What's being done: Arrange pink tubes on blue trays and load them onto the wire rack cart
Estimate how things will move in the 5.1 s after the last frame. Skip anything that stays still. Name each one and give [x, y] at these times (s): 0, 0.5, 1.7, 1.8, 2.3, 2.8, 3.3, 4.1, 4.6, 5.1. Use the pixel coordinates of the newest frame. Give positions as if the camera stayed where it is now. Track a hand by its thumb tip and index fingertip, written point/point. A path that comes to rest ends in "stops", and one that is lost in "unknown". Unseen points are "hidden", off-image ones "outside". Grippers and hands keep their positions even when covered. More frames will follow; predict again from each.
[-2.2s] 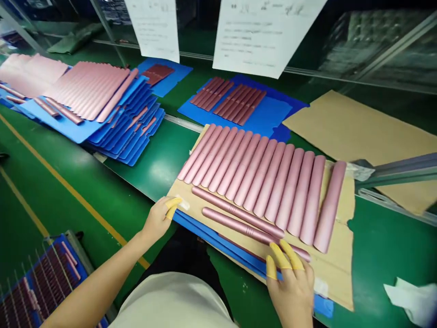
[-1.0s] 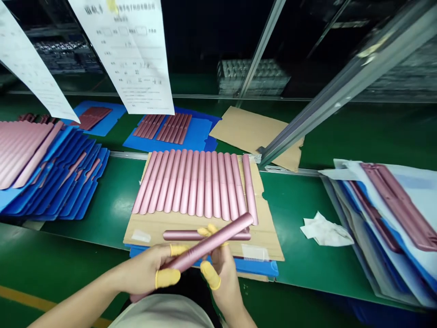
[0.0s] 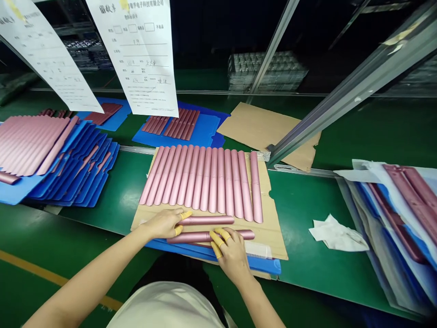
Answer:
pink metal tube: [208, 236] [220, 240] stops
pink metal tube: [201, 220] [214, 230] [202, 228] stops
left hand: [179, 226]/[194, 213] [192, 228]/[195, 220] [158, 189]/[163, 187] [158, 188]/[162, 186] [169, 191]/[174, 190] [183, 190]/[189, 189] [199, 193]/[207, 192] [215, 191]/[221, 193] [226, 191]/[238, 192] [245, 190]/[259, 194]
right hand: [217, 241]/[211, 233] [219, 241]/[220, 232] [212, 238]/[213, 223] [212, 239]/[214, 225] [215, 243]/[216, 229] [226, 243]/[230, 231] [268, 261]/[279, 252] [299, 242]/[310, 234] [302, 231]/[312, 222] [297, 221]/[301, 212]

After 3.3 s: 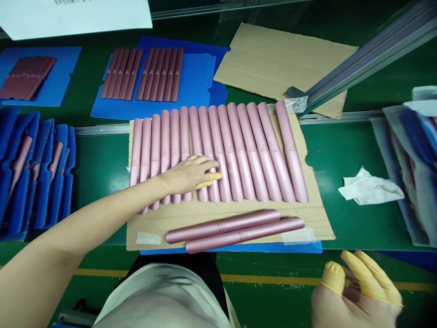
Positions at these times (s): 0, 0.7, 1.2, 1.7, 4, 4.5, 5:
left hand: [209, 183]/[219, 177] [232, 175]/[240, 174] [246, 171]/[262, 168] [274, 164]/[293, 165] [152, 131]/[156, 135] [168, 122]/[171, 126] [188, 120]/[191, 123]
right hand: [326, 260]/[353, 255] [360, 223]/[381, 212] [358, 205]/[376, 192] [353, 193]/[360, 180] unknown

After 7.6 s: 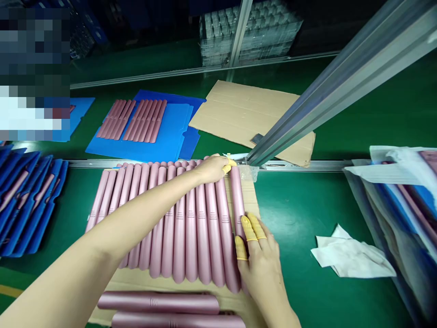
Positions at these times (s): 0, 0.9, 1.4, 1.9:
cardboard tray with a row of pink tubes: [174, 246] [188, 239] [179, 242] [164, 266]
pink metal tube: [178, 322] [178, 322] [167, 322] outside
pink metal tube: [156, 302] [156, 302] [153, 309] [163, 322]
left hand: [229, 166]/[235, 166] [93, 233]/[100, 221] [90, 229]/[96, 226] [61, 253]/[78, 239]

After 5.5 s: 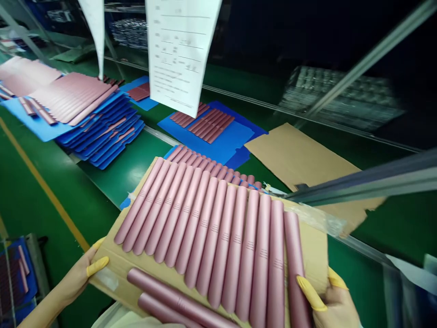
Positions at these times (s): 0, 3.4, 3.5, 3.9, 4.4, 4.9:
cardboard tray with a row of pink tubes: [212, 251] outside outside outside outside outside
pink metal tube: [174, 317] outside outside outside outside outside
pink metal tube: [179, 299] outside outside outside outside outside
left hand: [108, 256]/[112, 234] outside outside outside outside outside
right hand: [295, 271]/[309, 254] outside stops

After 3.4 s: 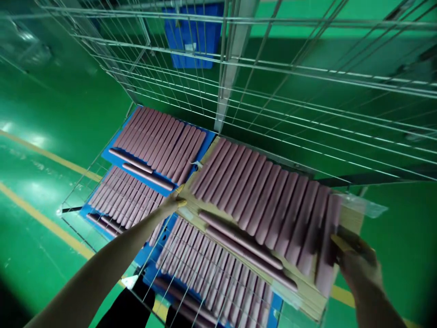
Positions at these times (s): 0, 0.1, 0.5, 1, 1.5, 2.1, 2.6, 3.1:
cardboard tray with a row of pink tubes: [266, 217] [266, 212] [268, 212] [260, 206] [265, 209] stops
pink metal tube: [249, 258] [250, 253] [260, 253] [254, 248] stops
pink metal tube: [239, 237] [241, 234] [248, 235] [242, 230] stops
left hand: [187, 202]/[187, 186] [189, 199]/[187, 183] [191, 198]/[189, 189] [198, 178]/[196, 172] [205, 177]/[207, 170] [214, 170]/[217, 163] [209, 172]/[215, 162] [209, 171]/[216, 160]
right hand: [330, 233]/[334, 227] [330, 227]/[335, 223] [334, 221]/[342, 225] unknown

